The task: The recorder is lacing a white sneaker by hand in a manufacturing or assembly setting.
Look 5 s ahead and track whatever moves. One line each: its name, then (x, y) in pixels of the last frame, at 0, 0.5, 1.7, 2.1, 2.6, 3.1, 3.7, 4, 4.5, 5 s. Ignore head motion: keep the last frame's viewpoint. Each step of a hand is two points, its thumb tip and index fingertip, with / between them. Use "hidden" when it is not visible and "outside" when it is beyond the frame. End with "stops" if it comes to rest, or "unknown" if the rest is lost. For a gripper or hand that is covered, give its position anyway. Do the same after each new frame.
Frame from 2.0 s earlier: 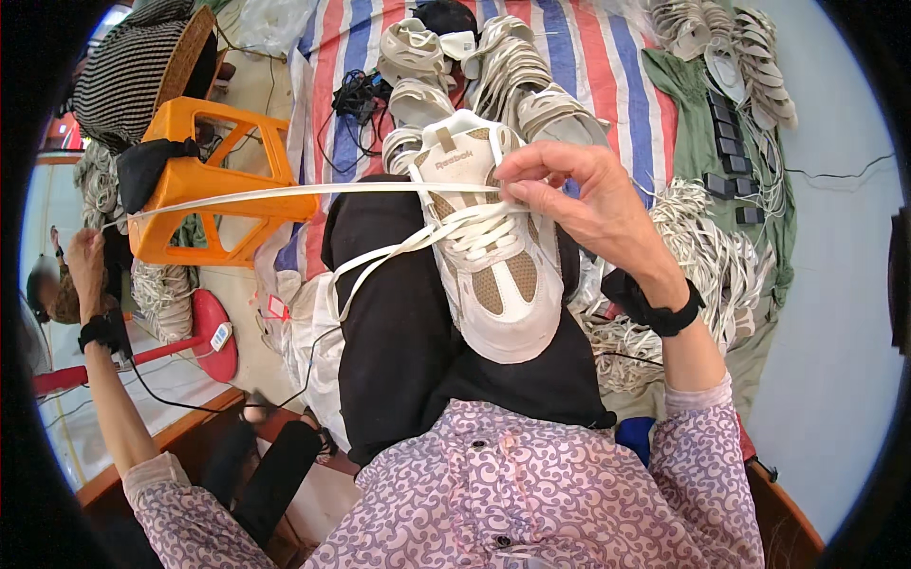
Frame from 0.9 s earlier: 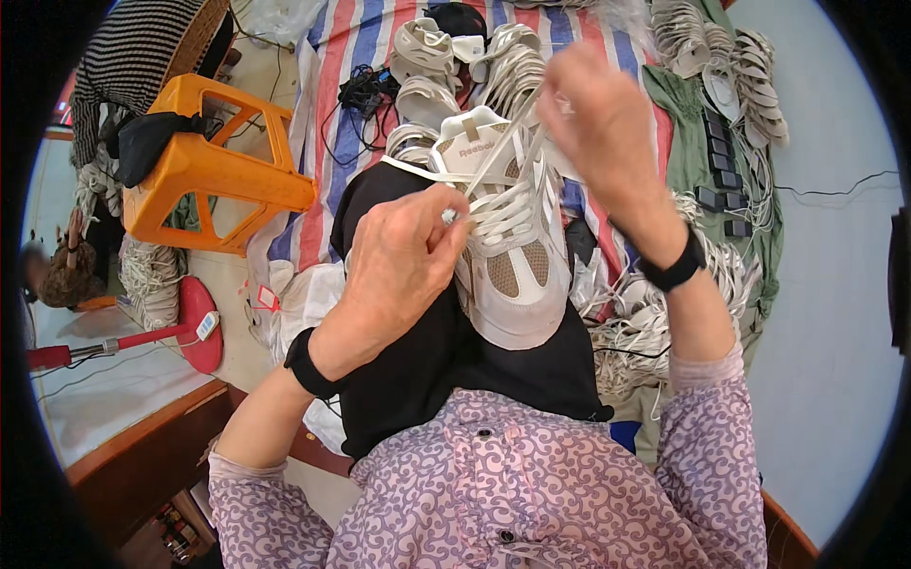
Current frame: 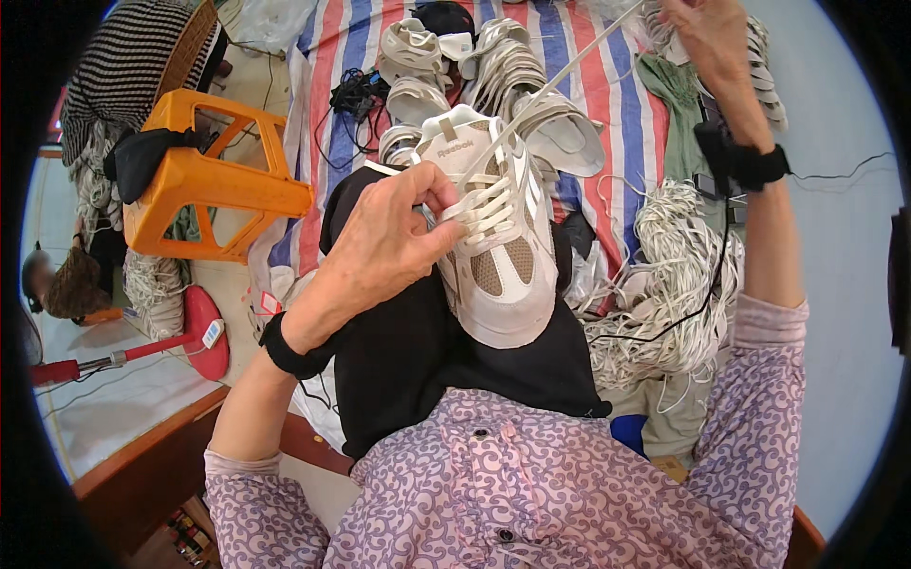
white and beige sneaker upper: (495, 239) (493, 242) (480, 240) (483, 256) (476, 277) (492, 233) (488, 239) (487, 240) (478, 247) (474, 256)
white flat shoelace: (487, 202) (486, 215) (467, 216) (471, 223) (466, 242) (478, 209) (473, 214) (472, 214) (447, 209) (456, 230)
left hand: (449, 224)/(444, 206) (485, 169)/(488, 164) (136, 191)/(150, 171) (82, 256)/(85, 236) (79, 278)/(78, 261) (159, 265)/(162, 244) (300, 259)/(318, 257) (305, 259)/(318, 258) (329, 242)/(346, 251) (408, 218)/(422, 233)

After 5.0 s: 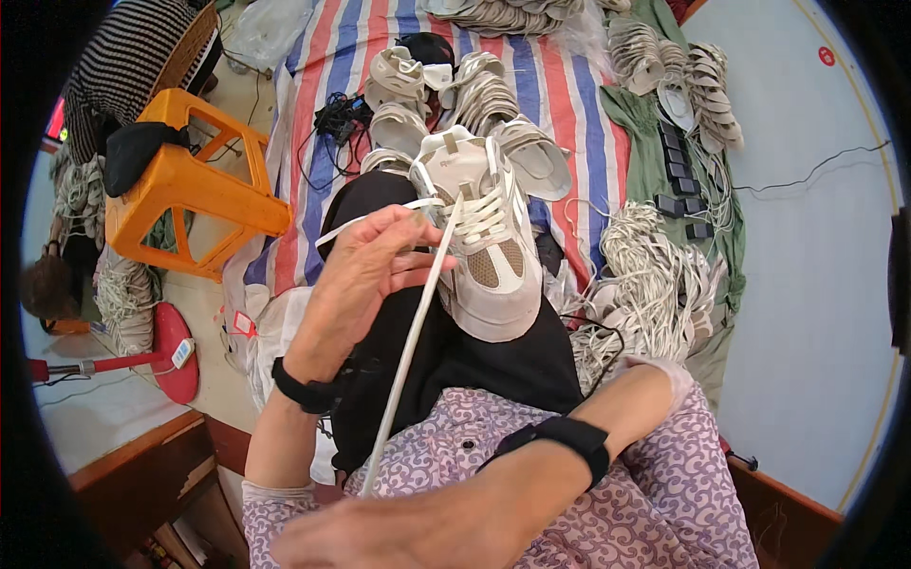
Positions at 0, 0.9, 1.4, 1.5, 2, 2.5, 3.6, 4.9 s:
white and beige sneaker upper: (483, 239) (475, 240) (466, 246) (470, 248) (474, 237) (473, 235) (470, 236) (463, 242)
white flat shoelace: (467, 216) (449, 213) (433, 210) (413, 230) (465, 232) (456, 230) (454, 226) (452, 215)
left hand: (410, 217)/(421, 232) (367, 220)/(381, 236) (234, 307)/(259, 317) (257, 346)/(281, 361) (425, 215)/(427, 228) (434, 221)/(430, 237) (443, 192)/(425, 206) (271, 180)/(265, 179)
right hand: outside (480, 195)/(480, 196) (463, 209)/(449, 188) (441, 234)/(433, 218) (461, 321)/(462, 311) (451, 323)/(469, 322) (444, 311)/(432, 299) (641, 139)/(634, 130)

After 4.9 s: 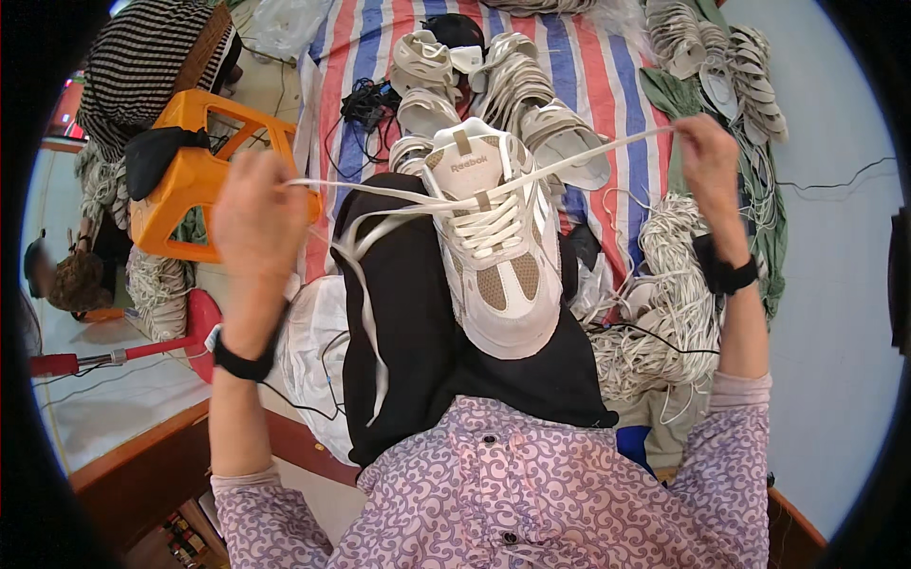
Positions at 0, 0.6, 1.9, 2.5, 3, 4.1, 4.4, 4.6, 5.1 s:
white and beige sneaker upper: (492, 242) (492, 243) (496, 241) (497, 239) (491, 234) (507, 248) (517, 251) stops
white flat shoelace: (481, 213) (481, 214) (486, 213) (487, 218) (482, 220) (493, 216) (501, 225) (500, 227) (507, 225)
left hand: (286, 183)/(280, 183) (243, 236)/(239, 194) (251, 238)/(264, 238) unknown
right hand: (688, 136)/(680, 124) (636, 175)/(629, 157) (607, 155)/(603, 152) (778, 212)/(774, 202) (642, 182)/(635, 177) (490, 159)/(495, 151) (474, 199)/(488, 189) (474, 187)/(478, 183) (490, 195)/(483, 182)

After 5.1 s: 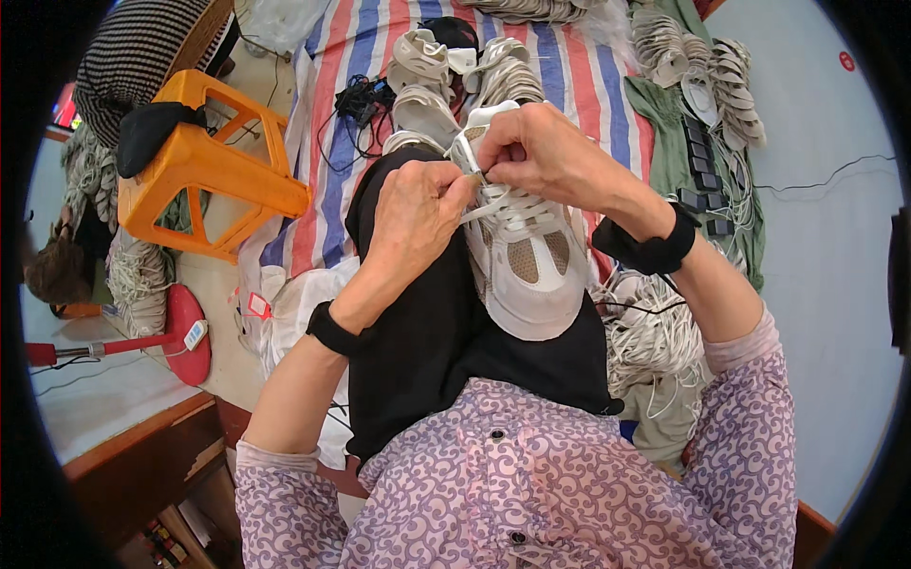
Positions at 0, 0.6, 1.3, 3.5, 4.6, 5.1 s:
white and beige sneaker upper: (522, 236) (523, 234) (529, 234) (506, 217) (509, 228) (515, 217)
white flat shoelace: (508, 209) (503, 214) (476, 217) (501, 187) (507, 200) (505, 187)
left hand: (468, 179)/(458, 196) (454, 194)/(446, 206) (459, 179)/(467, 191) (467, 166)/(474, 161) (509, 165)/(505, 163) (423, 118)/(424, 116)
right hand: (504, 171)/(496, 161) (490, 177)/(486, 168) (496, 183)/(486, 166) (729, 60)/(724, 55) (545, 175)/(552, 165) (553, 168)/(560, 161)

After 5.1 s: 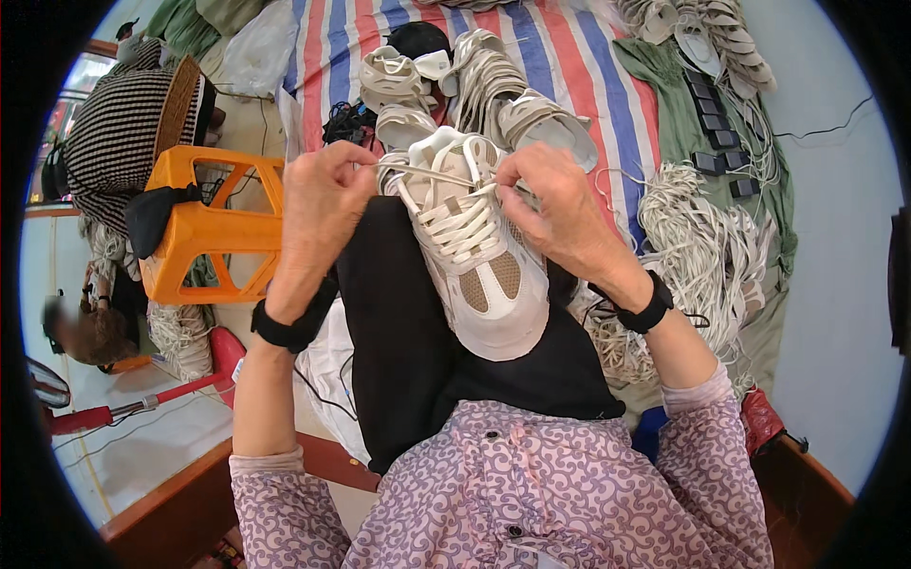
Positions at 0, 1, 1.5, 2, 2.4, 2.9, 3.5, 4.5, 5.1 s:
white and beige sneaker upper: (477, 250) (472, 244) (475, 252) (471, 262) (460, 267) (476, 248) (470, 242) (478, 256) (484, 261)
white flat shoelace: (460, 222) (471, 214) (455, 215) (413, 251) (466, 228) (466, 227) (460, 222) (463, 237) (464, 261)
left hand: (365, 170)/(369, 165) (162, 283)/(163, 284) (93, 282)/(98, 269) (63, 423)/(46, 359) (304, 371)/(335, 361) (381, 225)/(399, 240) (383, 223)/(400, 241) (409, 216)/(412, 237) (401, 228)/(409, 243)
right hand: (507, 190)/(511, 181) (491, 165)/(498, 182) (470, 192)/(443, 186) (447, 189)/(438, 189) (729, 136)/(713, 118) (660, 149)/(654, 145) (497, 178)/(507, 182) (435, 197)/(435, 193) (432, 206)/(432, 205)

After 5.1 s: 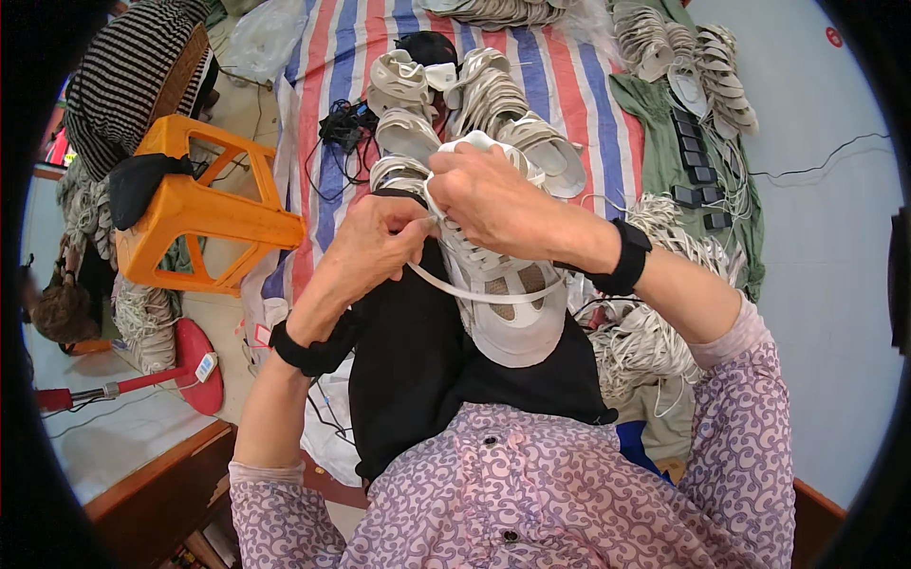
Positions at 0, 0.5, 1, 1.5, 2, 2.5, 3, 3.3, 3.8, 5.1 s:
white and beige sneaker upper: (504, 263) (508, 263) (507, 249) (504, 246) (503, 247) (505, 248) (498, 254) (495, 256) (500, 242) (498, 245)
white flat shoelace: (484, 262) (480, 271) (498, 221) (492, 218) (489, 222) (493, 223) (486, 230) (477, 229) (484, 221) (481, 216)
left hand: (426, 222)/(429, 239) (419, 222)/(424, 209) (423, 242)/(431, 241) (434, 200)/(429, 218) (451, 218)/(441, 200) (484, 176)/(491, 170) (493, 182)/(489, 183) (491, 173)/(482, 181) (379, 146)/(373, 151) (179, 215)/(184, 216)
right hand: (459, 205)/(459, 204) (469, 208)/(456, 193) (661, 36)/(663, 35) (651, 47)/(638, 49) (682, 50)/(667, 45) (534, 179)/(532, 178) (518, 198)/(528, 189) (501, 201)/(503, 198) (505, 178)/(504, 177) (499, 186)/(485, 180)

